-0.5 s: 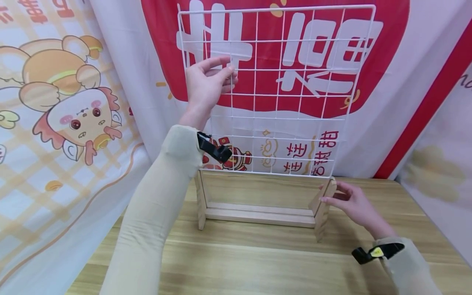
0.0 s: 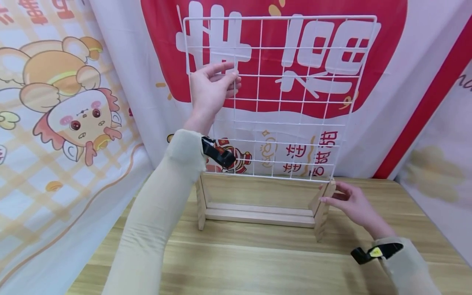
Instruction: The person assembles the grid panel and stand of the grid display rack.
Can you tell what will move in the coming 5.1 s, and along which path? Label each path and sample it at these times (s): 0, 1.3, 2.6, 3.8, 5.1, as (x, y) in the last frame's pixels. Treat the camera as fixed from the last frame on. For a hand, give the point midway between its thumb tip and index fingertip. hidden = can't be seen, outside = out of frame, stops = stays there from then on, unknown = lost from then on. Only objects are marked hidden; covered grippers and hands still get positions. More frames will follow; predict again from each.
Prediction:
white wire grid panel: (273, 106) (272, 112) (272, 119) (272, 128) (269, 140)
left hand: (231, 67) (230, 78) (229, 87) (230, 97) (229, 113)
right hand: (319, 189) (319, 190) (319, 188) (319, 189) (328, 170)

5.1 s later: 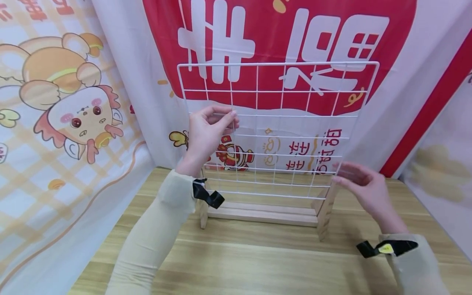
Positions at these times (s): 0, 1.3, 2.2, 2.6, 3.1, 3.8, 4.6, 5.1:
white wire grid panel: (272, 139) (272, 150) (271, 152) (270, 155) (269, 159) (269, 164) stops
left hand: (232, 111) (190, 129) (191, 130) (191, 132) (193, 137) (192, 140) (195, 143) (196, 145)
right hand: (333, 170) (344, 142) (342, 143) (340, 145) (338, 151) (337, 155) (335, 156) (335, 160)

